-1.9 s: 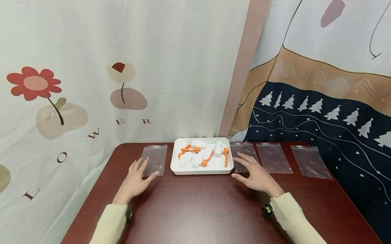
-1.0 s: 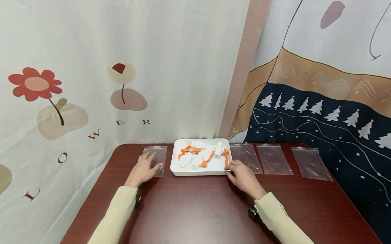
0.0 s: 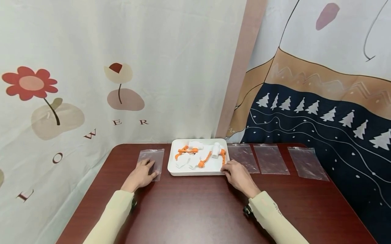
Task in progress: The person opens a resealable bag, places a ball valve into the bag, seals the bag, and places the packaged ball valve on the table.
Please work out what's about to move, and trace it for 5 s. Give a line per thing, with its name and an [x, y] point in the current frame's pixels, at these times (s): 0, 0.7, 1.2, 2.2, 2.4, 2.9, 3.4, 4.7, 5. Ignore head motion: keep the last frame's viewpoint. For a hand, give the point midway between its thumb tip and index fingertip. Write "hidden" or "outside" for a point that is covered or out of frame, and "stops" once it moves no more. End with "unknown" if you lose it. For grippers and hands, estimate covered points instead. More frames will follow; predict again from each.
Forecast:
clear resealable plastic bag: [151, 164] [150, 171] [150, 174] [149, 174] [149, 174] [149, 175] [148, 176] [150, 176] [152, 175]
left hand: [150, 167] [149, 176] [150, 176] [137, 162] [137, 164] [136, 164] [137, 163] [143, 159] [146, 158]

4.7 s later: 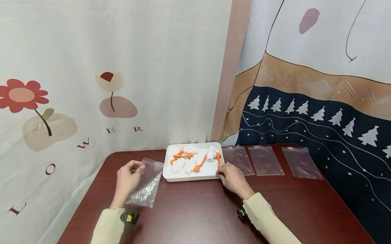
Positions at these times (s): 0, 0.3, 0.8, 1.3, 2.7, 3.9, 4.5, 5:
clear resealable plastic bag: [145, 183] [147, 182] [159, 183] [180, 185] [199, 195] [206, 187] stops
left hand: [137, 166] [140, 165] [153, 166] [172, 169] [194, 179] [201, 182] [201, 183] [200, 185]
right hand: [212, 176] [213, 176] [212, 176] [211, 169] [206, 186] [202, 186] stops

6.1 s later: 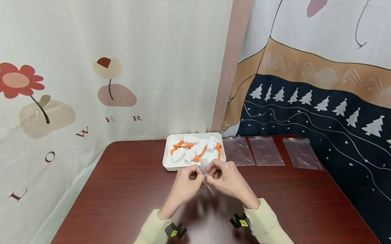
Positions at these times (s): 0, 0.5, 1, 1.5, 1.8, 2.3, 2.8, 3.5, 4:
clear resealable plastic bag: [206, 178] [206, 178] [207, 180] [211, 179] [217, 179] [220, 178] stops
left hand: [196, 179] [186, 179] [183, 183] [188, 178] [188, 173] [176, 157] [172, 149] [175, 156] [175, 154]
right hand: [202, 177] [209, 172] [212, 177] [211, 170] [214, 165] [218, 162] [217, 163] stops

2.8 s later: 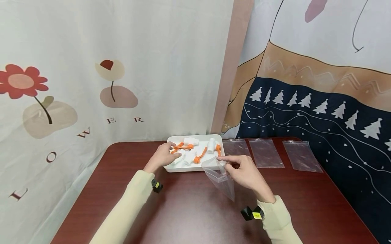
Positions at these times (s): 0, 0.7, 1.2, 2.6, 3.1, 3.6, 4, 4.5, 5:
white ball valve with orange handle: [177, 157] [178, 156] [178, 156] [177, 153] [179, 149] [186, 147] [193, 146] [198, 144] [204, 145]
left hand: [173, 150] [176, 157] [176, 156] [170, 158] [173, 150] [183, 146] [189, 145] [193, 144] [198, 146]

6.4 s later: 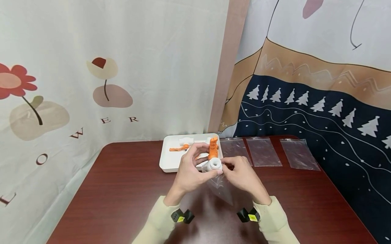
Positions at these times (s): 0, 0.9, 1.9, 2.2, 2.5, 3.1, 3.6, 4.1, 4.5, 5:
clear resealable plastic bag: [219, 185] [218, 183] [217, 182] [216, 181] [214, 181] [212, 180] [204, 177] [204, 178] [208, 181] [210, 177]
white ball valve with orange handle: [214, 159] [217, 170] [213, 170] [216, 177] [215, 181] [214, 183] [203, 182] [203, 183] [212, 186] [210, 180]
left hand: [211, 160] [215, 168] [210, 168] [206, 168] [206, 168] [204, 166] [193, 163] [191, 164] [187, 172] [192, 172]
right hand: [213, 166] [214, 165] [212, 166] [212, 164] [211, 165] [209, 170] [209, 179] [209, 180] [212, 173] [218, 167]

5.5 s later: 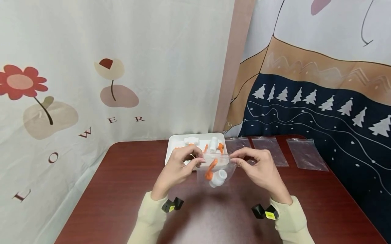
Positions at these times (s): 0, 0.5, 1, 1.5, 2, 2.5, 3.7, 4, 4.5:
clear resealable plastic bag: [215, 170] [217, 171] [217, 172] [215, 171] [218, 179] [218, 179] [218, 176] [217, 174] [216, 172]
white ball valve with orange handle: [216, 176] [219, 177] [217, 177] [211, 177] [216, 186] [217, 185] [217, 183] [215, 182] [213, 180]
left hand: [198, 161] [200, 159] [200, 160] [205, 158] [214, 167] [214, 166] [212, 162] [207, 159] [205, 157]
right hand: [226, 160] [228, 157] [228, 158] [225, 159] [215, 169] [215, 168] [217, 167] stops

